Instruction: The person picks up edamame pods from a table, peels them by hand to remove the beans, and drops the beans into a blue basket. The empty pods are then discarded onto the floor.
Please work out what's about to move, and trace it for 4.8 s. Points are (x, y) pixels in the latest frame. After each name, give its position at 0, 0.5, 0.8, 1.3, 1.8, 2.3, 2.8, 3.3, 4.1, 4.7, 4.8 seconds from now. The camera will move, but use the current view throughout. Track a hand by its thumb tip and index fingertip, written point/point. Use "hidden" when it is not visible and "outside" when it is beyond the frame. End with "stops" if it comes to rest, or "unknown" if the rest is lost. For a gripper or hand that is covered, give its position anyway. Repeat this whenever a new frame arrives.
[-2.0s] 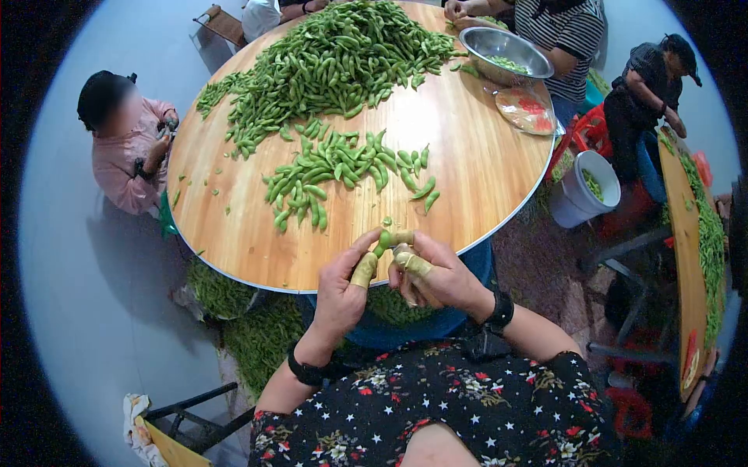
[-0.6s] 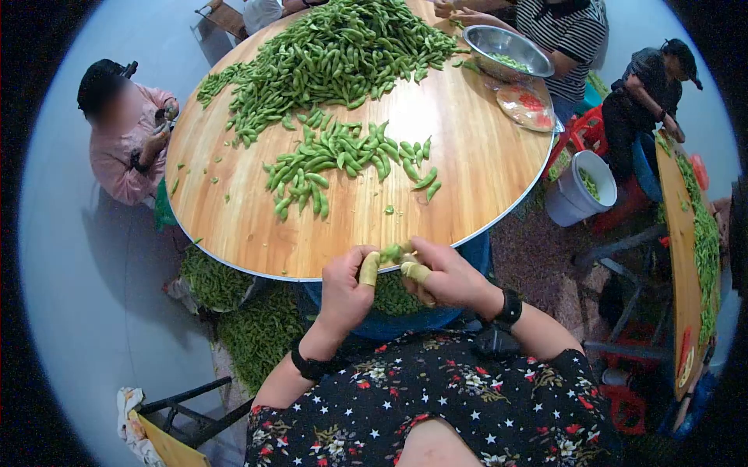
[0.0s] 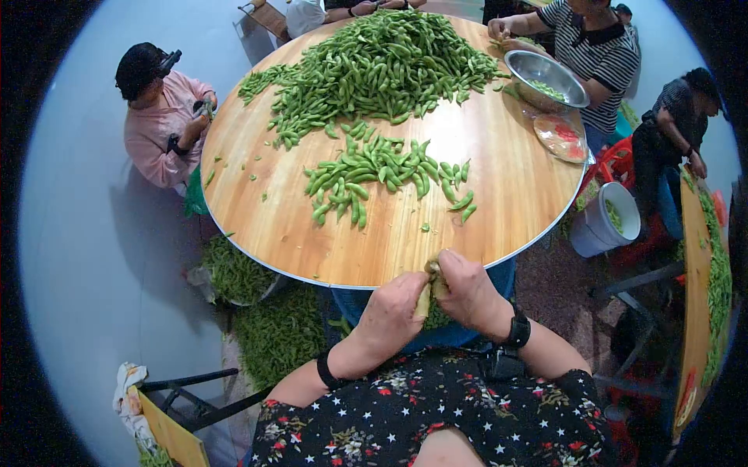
small knife with wooden handle: (437, 278) (447, 266) (435, 282) (434, 291) (427, 282) (422, 283) (428, 289) (457, 263) (447, 291) (472, 186) (476, 182)
green edamame pod: (430, 278) (430, 274) (376, 315) hidden hidden hidden hidden hidden hidden hidden hidden
green edamame pod: hidden hidden hidden hidden (414, 274) (406, 267) (408, 262) (438, 266) hidden hidden hidden
small heap of edamame pods: (378, 170) (378, 170) (378, 170) (378, 170) (378, 170) (378, 170) (378, 170) (378, 170) (378, 170) (412, 186) (408, 187)
left hand: (423, 291)/(427, 276) (418, 291)/(423, 274) (361, 322)/(369, 308) (322, 210)/(328, 197) (398, 284)/(402, 271) (394, 284)/(403, 260) (396, 272)/(402, 253) (417, 283)/(434, 258) (337, 238)/(325, 204) (403, 175)/(395, 153) (395, 134)/(384, 130)
right hand: (437, 279)/(438, 268) (427, 280)/(433, 265) (434, 294)/(429, 282) (431, 299)/(423, 290) (422, 284)/(414, 289) (418, 282)/(409, 281) (417, 266)/(407, 269) (439, 275)/(449, 257) (449, 296)/(440, 288) (463, 191)/(454, 175) (468, 188)/(458, 174)

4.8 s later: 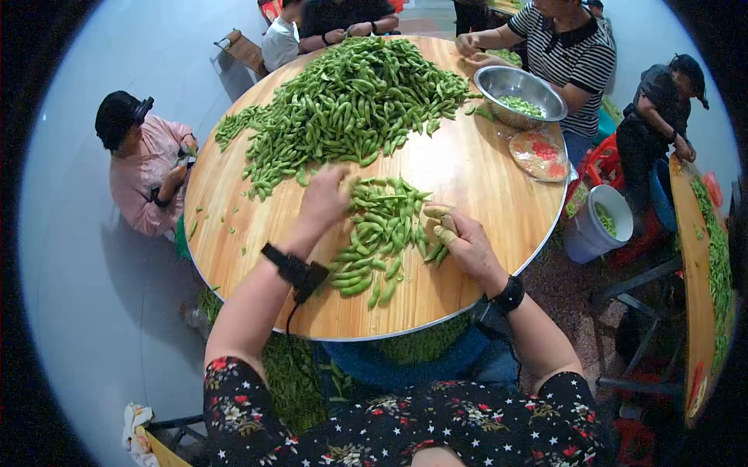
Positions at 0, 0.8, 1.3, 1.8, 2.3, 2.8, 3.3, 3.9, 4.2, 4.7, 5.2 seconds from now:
small knife with wooden handle: (448, 224) (449, 225) (421, 311) (428, 343) (421, 327) (427, 320) (412, 341) (437, 335) (424, 307) (422, 317) (427, 340)
green edamame pod: hidden hidden (403, 299) (402, 320) (403, 318) (402, 326) (381, 365) hidden hidden hidden hidden
green edamame pod: hidden hidden hidden hidden hidden hidden hidden hidden (383, 238) (408, 305) (407, 324)
left hand: (361, 180)/(352, 176) (366, 219)/(367, 212) (394, 314)/(403, 287) (387, 328)/(405, 310) (388, 322)/(393, 314) (391, 329)/(393, 323) (371, 365)/(368, 359) (358, 162)/(352, 156) (380, 248)/(381, 233) (396, 326)/(403, 298) (400, 343)/(403, 315)
right hand: (439, 232)/(428, 217) (449, 219)/(445, 212) (414, 314)/(402, 303) (414, 323)/(397, 322) (408, 335)/(410, 329) (416, 328)/(424, 318) (406, 351)/(412, 342) (432, 339)/(428, 338) (421, 313)/(405, 303) (418, 323)/(405, 309) (416, 331)/(404, 326)

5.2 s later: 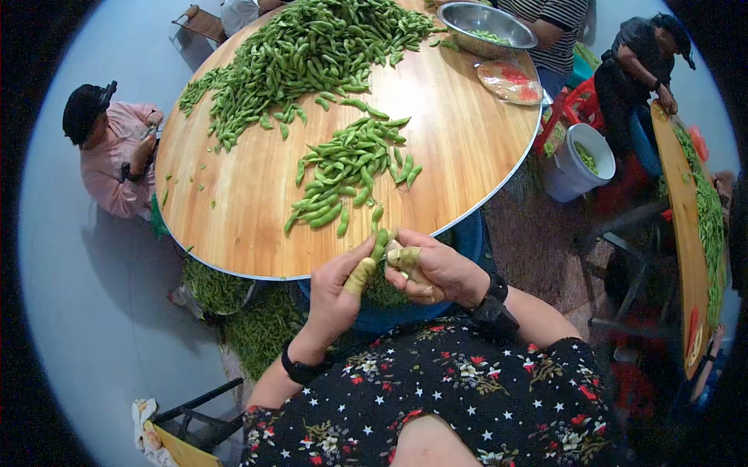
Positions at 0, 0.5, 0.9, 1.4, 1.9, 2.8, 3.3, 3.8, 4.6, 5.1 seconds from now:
small knife with wooden handle: (403, 262) (400, 258) (404, 261) (412, 254) (414, 250) (409, 264) (406, 248) (403, 269) (425, 256) (424, 245)
green edamame pod: (380, 244) (382, 254) (377, 258) (378, 263) (391, 282) (387, 273) (359, 246) (377, 280) (383, 295) (385, 261)
left hand: (374, 266)/(374, 234) (375, 270)/(377, 251) (377, 263)/(376, 246) (376, 274)/(376, 262) (388, 290)/(391, 277) (384, 277)/(380, 270) (348, 243)/(352, 230) (382, 290)/(382, 262) (385, 304)/(385, 284) (376, 283)/(378, 272)
right hand: (390, 252)/(377, 248) (394, 262)/(390, 268) (398, 272)/(404, 262) (393, 270)/(392, 251) (399, 265)/(391, 268) (400, 277)/(401, 267) (380, 263)/(379, 252) (394, 280)/(392, 270) (407, 268)/(398, 273) (394, 264)/(402, 249)

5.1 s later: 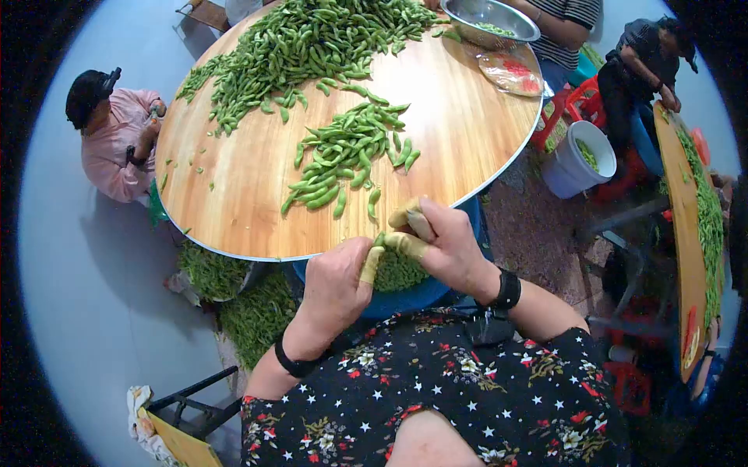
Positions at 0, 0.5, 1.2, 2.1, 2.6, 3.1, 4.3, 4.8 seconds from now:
small knife with wooden handle: (420, 225) (413, 245) (461, 219) (480, 233) (389, 213) (368, 216) (410, 243) (407, 225)
green edamame pod: (380, 241) (380, 256) hidden hidden hidden hidden hidden hidden
green edamame pod: hidden hidden hidden hidden hidden (332, 198) (380, 211) (382, 222)
left hand: (370, 263)/(373, 252) (367, 272)/(366, 264) (384, 305)/(391, 286) (418, 268)/(419, 263) (308, 225)/(307, 221) (316, 215)/(323, 197) (372, 234)/(367, 204) (372, 238)/(372, 225)
right hand: (389, 243)/(398, 229) (392, 254)/(385, 243) (452, 222)/(440, 227) (471, 233)/(459, 239) (383, 220)/(371, 212) (360, 221)/(353, 220) (387, 216)/(376, 219) (387, 241)/(392, 233)

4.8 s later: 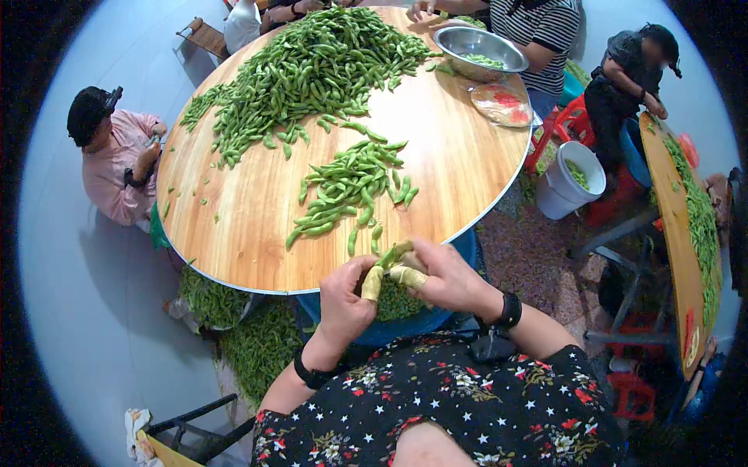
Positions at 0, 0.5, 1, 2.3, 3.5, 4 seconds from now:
small knife with wooden handle: (410, 260) (419, 277) (415, 292) (396, 238) (383, 259) (396, 289)
green edamame pod: (387, 258) (398, 281) (402, 295) hidden hidden hidden
green edamame pod: hidden hidden hidden hidden (368, 240) (371, 269)
left hand: (377, 273)/(377, 261) (391, 289)/(395, 292) (401, 303)/(408, 291) (313, 236)/(313, 219) (356, 260)/(363, 229) (356, 278)/(371, 256)
right hand: (393, 275)/(396, 267) (400, 295)/(405, 279) (405, 306)/(407, 293) (382, 250)/(375, 244) (380, 261)/(364, 247) (380, 270)/(368, 268)

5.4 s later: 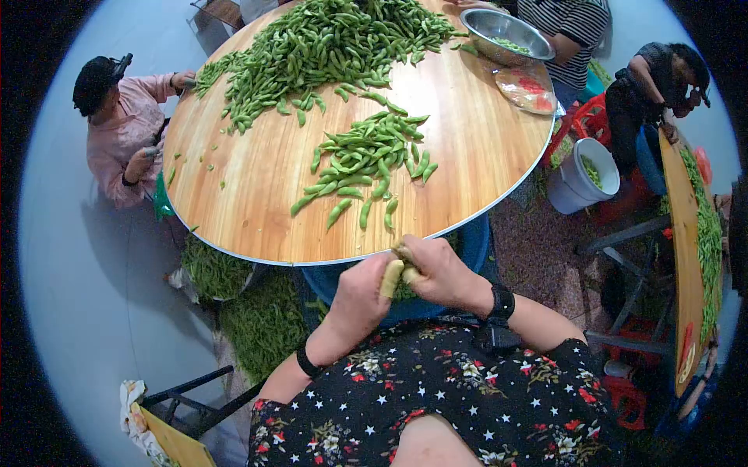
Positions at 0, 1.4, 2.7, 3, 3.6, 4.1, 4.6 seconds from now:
small knife with wooden handle: (406, 253) (420, 253) (406, 272) (390, 243) (412, 253) (418, 253) (409, 252)
green edamame pod: (401, 264) (377, 282) hidden hidden hidden hidden hidden
green edamame pod: (303, 204) (303, 204) (304, 207) (363, 247) (365, 242) (396, 247) (389, 239)
left hand: (401, 272)/(394, 254) (375, 288)/(372, 263) (309, 203)/(309, 177) (343, 228)/(343, 215) (362, 251)/(359, 238) (397, 264)/(397, 244) (377, 257)/(384, 231)
right hand: (403, 273)/(402, 258) (399, 268)/(401, 272) (400, 275)/(389, 266) (386, 250)/(374, 246) (408, 260)/(391, 250) (411, 245)/(394, 247) (405, 251)/(392, 248)

